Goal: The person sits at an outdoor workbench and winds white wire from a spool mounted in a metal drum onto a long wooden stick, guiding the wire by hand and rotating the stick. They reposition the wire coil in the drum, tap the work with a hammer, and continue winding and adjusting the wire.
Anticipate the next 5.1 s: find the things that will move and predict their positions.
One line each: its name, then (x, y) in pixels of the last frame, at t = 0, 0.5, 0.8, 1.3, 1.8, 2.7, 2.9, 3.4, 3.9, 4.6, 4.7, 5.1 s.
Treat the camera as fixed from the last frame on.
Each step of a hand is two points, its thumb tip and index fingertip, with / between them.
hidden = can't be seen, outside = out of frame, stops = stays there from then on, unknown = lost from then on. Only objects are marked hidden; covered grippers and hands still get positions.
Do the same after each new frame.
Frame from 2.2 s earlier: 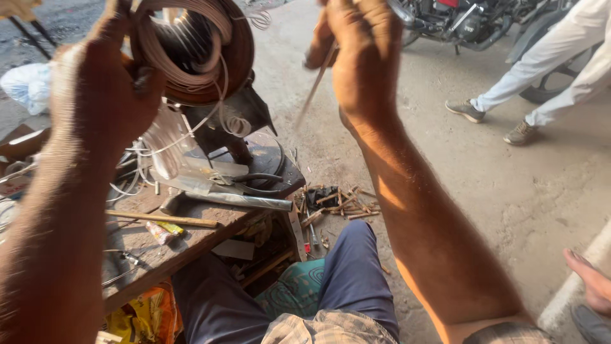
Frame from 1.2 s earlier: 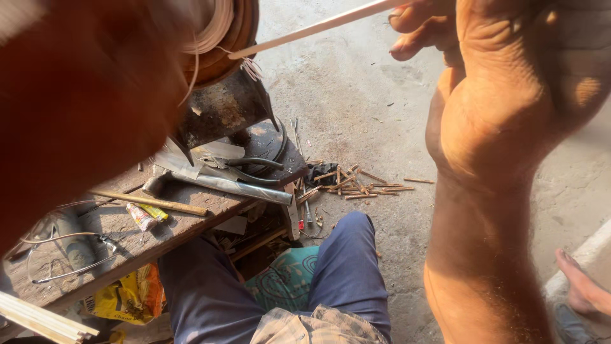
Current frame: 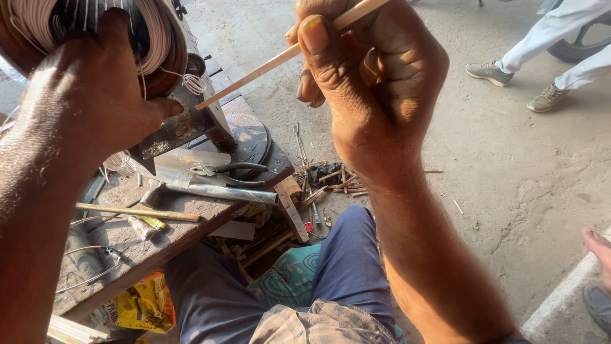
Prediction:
long thin wooden stick: (310, 43) (273, 18) (255, 6) (174, 28) (156, 62) (246, 125) (228, 151) (214, 184) (213, 163) (208, 175) (212, 187) (182, 193)
metal motor cylinder with windings: (95, 33) (97, 35) (82, 5) (74, 0) outside (63, 1) outside (76, 3) (74, 2) (47, 60) stops
left hand: (169, 107)/(113, 38) (160, 89)/(133, 61) (165, 92)/(141, 52) (175, 106)/(152, 56) (166, 107)/(145, 59) outside/(164, 24) outside/(176, 23) outside/(158, 14) (201, 2)/(176, 34) (74, 33)/(76, 23) (67, 107)/(52, 67) (113, 138)/(53, 96)
right hand: (316, 32)/(313, 38) (270, 2)/(270, 8) (190, 26)/(185, 21) (175, 51)/(174, 36) (175, 68)/(169, 65) (176, 87)/(186, 84) (169, 95)/(165, 93) (164, 104)/(155, 100) (158, 107)/(147, 99) (183, 113)/(169, 103) (187, 124)/(178, 118) (173, 129)/(165, 124)

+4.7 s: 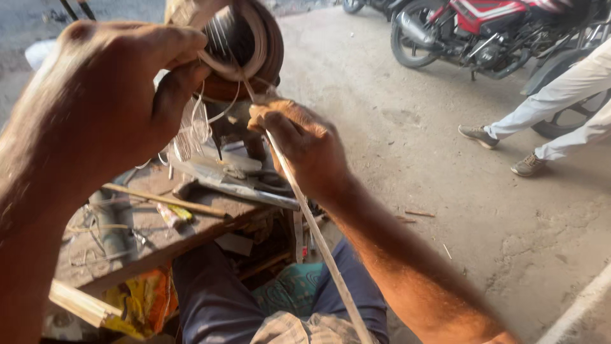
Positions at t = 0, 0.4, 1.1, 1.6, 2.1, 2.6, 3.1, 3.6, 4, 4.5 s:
long thin wooden stick: (284, 167) (272, 163) (265, 117) (269, 141) (283, 136) (275, 129) (271, 130) (266, 127) (264, 122) (258, 115)
metal snips with dark handles: (243, 179) (243, 179) (243, 179) (243, 179) hidden hidden hidden (378, 273) (356, 280) (309, 239)
left hand: (203, 82)/(202, 52) (218, 114)/(194, 73) (180, 52)/(175, 24) (174, 55)/(169, 19) (265, 156)/(266, 117) (301, 187)/(311, 155) (287, 188)/(303, 161) (278, 170)/(290, 157) (275, 162)/(286, 151) (276, 146)/(281, 139)
right hand: (259, 119)/(254, 113) (255, 119)/(250, 114) (246, 84)/(246, 78) (267, 116)/(268, 117) (263, 174)/(270, 170) (262, 186)/(267, 173) (279, 193)/(282, 173) (351, 227)/(384, 209) (336, 239)/(369, 214) (328, 226)/(357, 214)

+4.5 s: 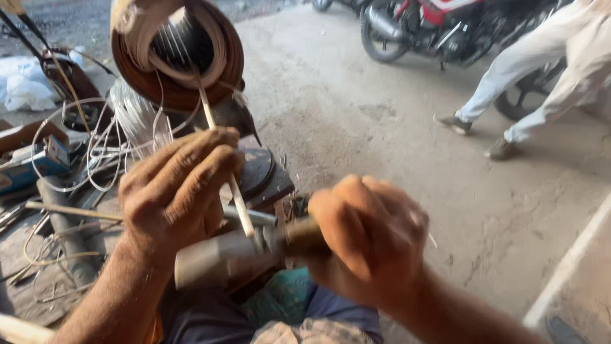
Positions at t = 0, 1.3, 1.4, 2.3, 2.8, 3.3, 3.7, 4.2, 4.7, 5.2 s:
long thin wooden stick: (211, 122) (212, 120) (211, 120) (207, 112) (202, 106) (202, 105) (204, 104) (203, 103) (209, 117) (209, 102)
metal snips with dark handles: (272, 247) (274, 218) (279, 285) (250, 229) (244, 207) (252, 199) (251, 244) (281, 241) hidden hidden
left hand: (235, 153)/(238, 145) (230, 140)/(235, 134) (223, 138)/(231, 134) (221, 142)/(222, 134) (211, 136)/(218, 131) (215, 128)/(220, 124) (225, 142)/(219, 131) (216, 134)/(219, 117) (219, 185)/(203, 150) (221, 153)/(216, 123)
right hand: (296, 229)/(323, 214) (284, 219)/(318, 209) (279, 236)/(313, 213) (271, 222)/(297, 200) (267, 213)/(292, 192) (253, 214)/(286, 191) (257, 210)/(287, 191) (285, 215)/(295, 200) (257, 200)/(256, 176) (254, 181)/(259, 181)

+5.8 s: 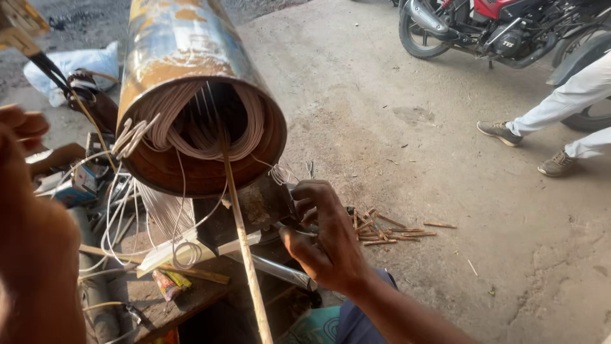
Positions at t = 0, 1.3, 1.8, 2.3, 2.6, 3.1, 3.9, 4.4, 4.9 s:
metal motor cylinder with windings: (196, 86) (143, 102) (198, 122) (206, 121) (199, 119) stops
coil of white wire: (167, 210) (243, 213) (287, 208) (287, 208) (287, 208) (287, 208) (287, 208) hidden hidden
dark metal swivel stand: (246, 210) (206, 157) (201, 243) (205, 240) (205, 240) (205, 240) hidden hidden hidden
left hand: (47, 160)/(50, 141) (135, 226)/(89, 198) (288, 260)/(251, 207) (287, 266)/(261, 215) (276, 282)/(263, 248) (207, 293)/(187, 288) (148, 256)/(116, 268) (155, 262)/(127, 248) (169, 262)/(140, 259)
right hand: (288, 221)/(300, 198) (356, 132)/(361, 139) (301, 171)/(314, 169) (240, 237)/(238, 231) (234, 256)/(211, 243) (239, 232)/(228, 170) (210, 202)/(191, 184) (200, 208)/(184, 192) (210, 223)/(198, 207)

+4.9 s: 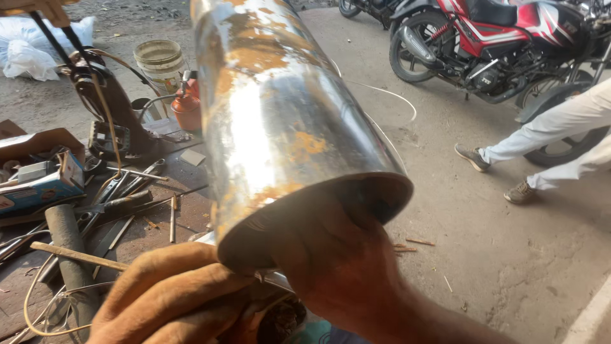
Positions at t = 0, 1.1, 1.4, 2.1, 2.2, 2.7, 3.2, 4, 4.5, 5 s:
long thin wooden stick: hidden (441, 99) (441, 99) (372, 200) (358, 191) (345, 231) (347, 245) (388, 256) (406, 277) (385, 229)
metal motor cylinder with windings: (291, 134) (357, 124) (381, 120) (350, 101) (339, 93) (322, 90) (305, 88) (328, 101) (325, 103) (333, 117)
coil of white wire: hidden hidden (349, 245) hidden hidden hidden (217, 190) stops
dark metal swivel stand: hidden hidden (435, 223) hidden hidden hidden hidden (444, 333) stops
right hand: (291, 251)/(287, 233) (579, 160)/(583, 161) (463, 177)/(464, 168) (403, 253)/(410, 244) (403, 220)/(405, 210) (387, 239)/(380, 237) (381, 266)/(380, 258) (442, 340)/(452, 334) outside (418, 254)/(418, 247)

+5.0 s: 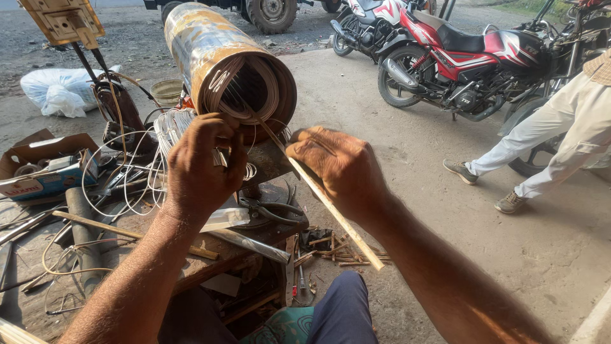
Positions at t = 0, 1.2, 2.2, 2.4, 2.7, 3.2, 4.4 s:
long thin wooden stick: (296, 165) (382, 167) (324, 188) (317, 191) (289, 172) (286, 170) (269, 145)
left hand: (242, 136)/(228, 130) (223, 126)/(184, 79) (222, 128)/(185, 79) (220, 130)/(190, 79) (219, 135)/(191, 82) (219, 133)/(189, 82) (224, 130)/(191, 79)
right hand: (296, 160)/(290, 150) (341, 161)/(350, 159) (304, 165)/(296, 159) (297, 160)/(295, 159) (274, 139)/(267, 131) (282, 162)/(283, 158) (267, 132)/(264, 132)

